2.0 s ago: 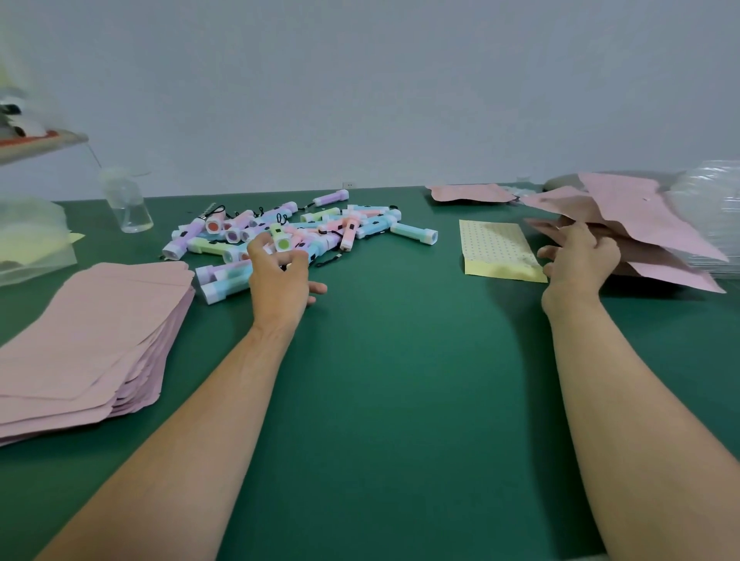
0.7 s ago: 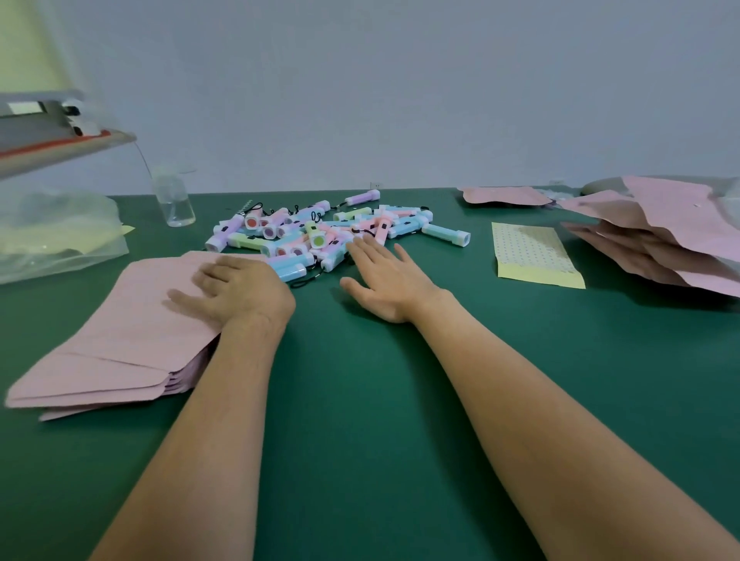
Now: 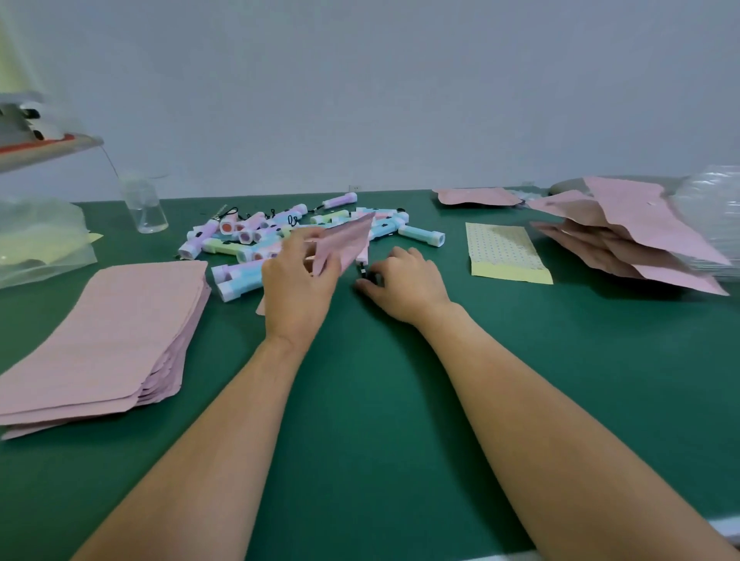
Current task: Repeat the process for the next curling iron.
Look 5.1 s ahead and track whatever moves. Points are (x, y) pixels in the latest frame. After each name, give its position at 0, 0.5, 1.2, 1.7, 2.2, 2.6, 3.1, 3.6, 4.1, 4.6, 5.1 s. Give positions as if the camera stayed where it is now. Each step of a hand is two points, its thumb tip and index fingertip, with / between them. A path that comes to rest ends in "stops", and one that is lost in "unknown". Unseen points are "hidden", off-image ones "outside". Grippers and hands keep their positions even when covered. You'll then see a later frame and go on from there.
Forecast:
pink zip pouch: (338, 245) (335, 238) (344, 255) (363, 252) (349, 243) (376, 225) (347, 222) (330, 215) (339, 214) stops
left hand: (332, 254)/(325, 231) (319, 240)/(331, 249) (389, 286)/(392, 268) (370, 266)/(383, 285) (367, 265)/(375, 289) (360, 260)/(365, 249) (352, 265)/(332, 216) (311, 275)/(334, 245) (334, 255)/(338, 239) (335, 260)/(337, 233) (339, 259)/(339, 235)
right hand: (358, 278)/(375, 283) (397, 288)/(406, 299) (388, 251)/(391, 270) (368, 248)/(379, 274) (374, 259)/(387, 281) (372, 255)/(383, 274) (381, 255)/(392, 278) (378, 269)/(386, 281) (366, 260)/(380, 282) (370, 268)/(380, 284) (368, 269)/(378, 285)

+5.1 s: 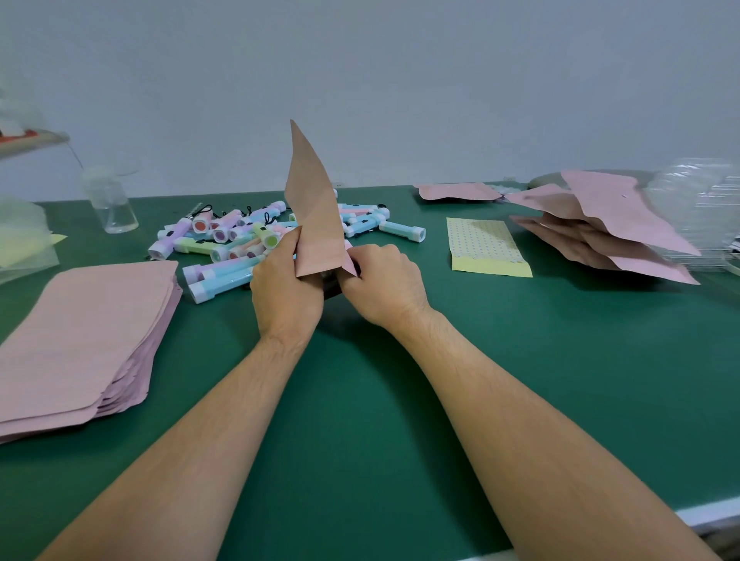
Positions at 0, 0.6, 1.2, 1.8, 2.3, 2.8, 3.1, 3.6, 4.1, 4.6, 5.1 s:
pink zip pouch: (316, 209) (317, 210) (316, 210) (316, 211) (317, 210) (318, 211) (317, 211) (311, 203) (312, 208) (299, 226) (296, 210)
left hand: (315, 256)/(315, 231) (315, 256)/(316, 231) (315, 253)/(317, 232) (317, 255)/(316, 233) (313, 256)/(317, 236) (315, 254)/(318, 236) (316, 257)/(317, 235) (318, 260)/(304, 222) (317, 258)/(304, 226) (303, 260)/(308, 249) (303, 255)/(301, 236)
right hand: (346, 265)/(356, 282) (345, 265)/(355, 282) (344, 266)/(355, 283) (343, 267)/(354, 283) (345, 268)/(357, 284) (345, 268)/(357, 284) (343, 266)/(357, 285) (326, 256)/(357, 290) (346, 263)/(362, 284) (341, 307)/(334, 299) (365, 261)/(376, 271)

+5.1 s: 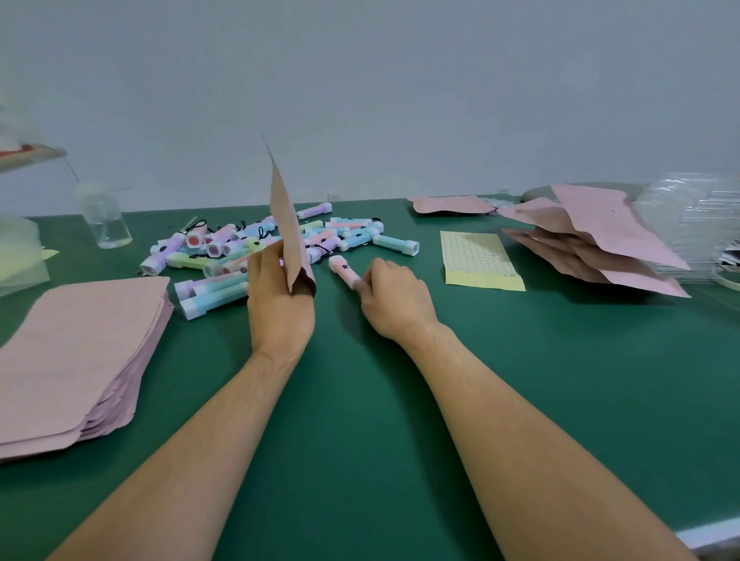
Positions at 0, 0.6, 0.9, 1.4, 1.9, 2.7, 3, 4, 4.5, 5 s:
pink zip pouch: (289, 226) (283, 222) (289, 222) (295, 222) (321, 234) (344, 240) (342, 239) (333, 270) (347, 285) (338, 249)
pink mini curling iron with black strap: (346, 274) (346, 288) (351, 281) (359, 271) (376, 290) (402, 318) (404, 317) (348, 236) (335, 266) hidden
left hand: (296, 271)/(293, 251) (301, 272)/(302, 265) (304, 257)/(300, 251) (319, 282)/(320, 256) (298, 279)/(294, 232) (310, 275)/(315, 273) (303, 280)/(323, 282) (349, 283)/(343, 254) (352, 296)/(344, 270) (350, 293)/(345, 244)
right hand: (358, 275)/(369, 285) (295, 297)/(330, 294) (307, 271)/(347, 298) (327, 270)/(342, 274) (361, 279)/(366, 287) (370, 277)/(386, 290) (362, 270)/(383, 287) (355, 198)/(346, 169) (314, 244)/(321, 227) (353, 269)/(345, 276)

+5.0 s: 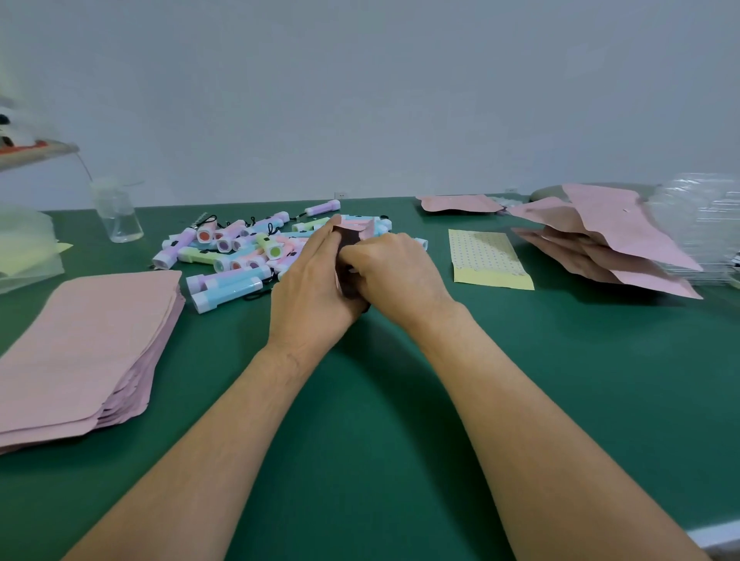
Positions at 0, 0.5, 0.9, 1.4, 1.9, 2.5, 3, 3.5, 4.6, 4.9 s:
pink zip pouch: (349, 245) (343, 247) (354, 256) (350, 243) (357, 251) (351, 264) (341, 238) (348, 240) (353, 315) (350, 321)
left hand: (360, 289)/(356, 241) (341, 283)/(346, 240) (331, 286)/(346, 253) (330, 279)/(348, 236) (330, 285)/(348, 256) (341, 285)/(353, 243) (282, 223)/(263, 190) (288, 202)/(285, 189) (316, 251)/(327, 264) (317, 259)/(328, 269)
right hand: (363, 265)/(356, 272) (350, 266)/(355, 282) (349, 299)/(357, 309) (337, 276)/(336, 269) (335, 281)/(340, 274) (386, 249)/(351, 228) (388, 210)/(394, 186) (403, 185)/(397, 177) (381, 269)/(381, 285) (385, 256)/(387, 278)

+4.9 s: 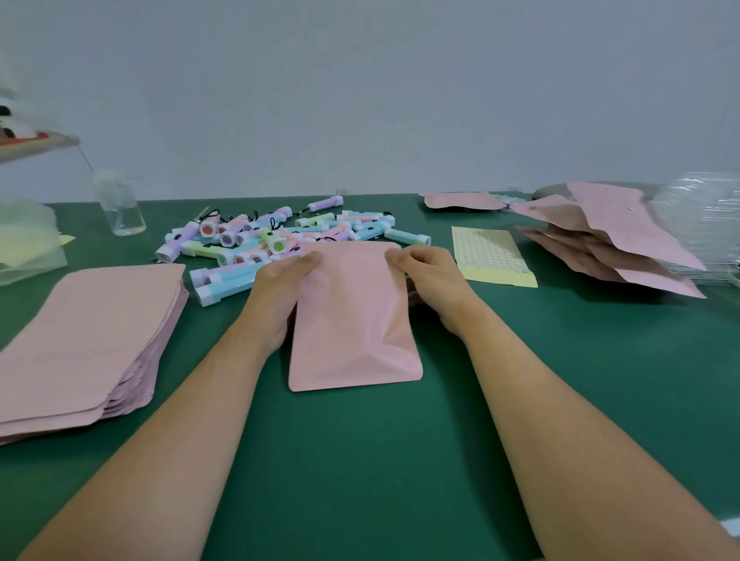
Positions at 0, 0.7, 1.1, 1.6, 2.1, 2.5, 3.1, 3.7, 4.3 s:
pink zip pouch: (353, 316) (335, 338) (339, 337) (351, 340) (357, 332) (360, 341) (365, 332) (369, 334) (373, 336)
yellow sticker sheet: (491, 256) (491, 256) (491, 256) (491, 256) (491, 256) (491, 256) (475, 251) (455, 250) (452, 250)
left hand: (320, 254)/(332, 264) (348, 273)/(329, 250) (345, 266)/(330, 250) (354, 262)/(343, 269) (342, 249)/(330, 291) (352, 274)/(323, 245) (346, 275)/(317, 252) (348, 278)/(322, 255) (350, 281)/(326, 257)
right hand: (389, 251)/(390, 274) (366, 264)/(385, 286) (362, 269)/(380, 289) (363, 268)/(379, 245) (368, 268)/(385, 238) (359, 279)/(373, 252) (417, 271)/(447, 264) (509, 279)/(497, 274) (493, 264)/(496, 266)

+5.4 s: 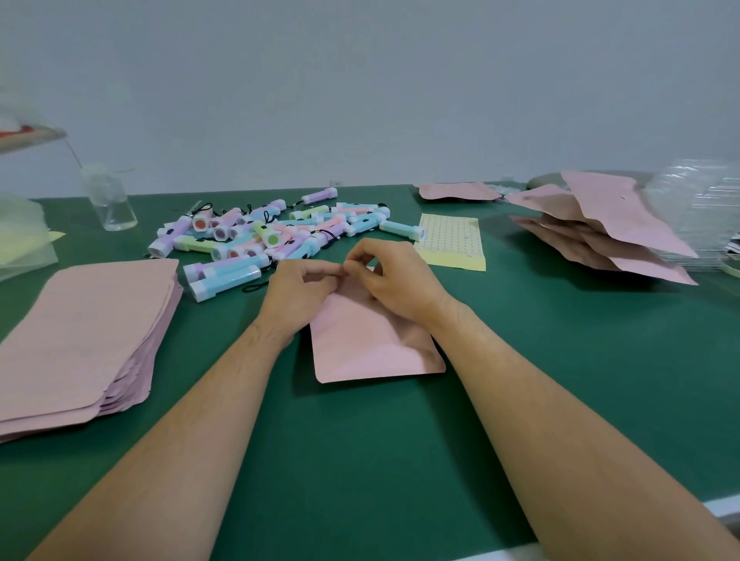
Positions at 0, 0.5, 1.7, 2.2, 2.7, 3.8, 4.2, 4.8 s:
pink zip pouch: (368, 332) (368, 333) (367, 324) (366, 324) (362, 313) (464, 173) (535, 219) (517, 227)
left hand: (333, 281)/(352, 267) (332, 280)/(348, 271) (327, 273)/(340, 268) (330, 275)/(343, 269) (316, 264)/(329, 256) (282, 240)/(277, 237) (286, 245)/(283, 239) (290, 247)/(281, 241)
right hand: (351, 262)/(348, 267) (350, 271)/(345, 272) (351, 296)/(355, 305) (346, 303)/(366, 304) (359, 264)/(380, 283) (485, 222)/(492, 225) (542, 245)/(559, 252) (540, 251)/(581, 238)

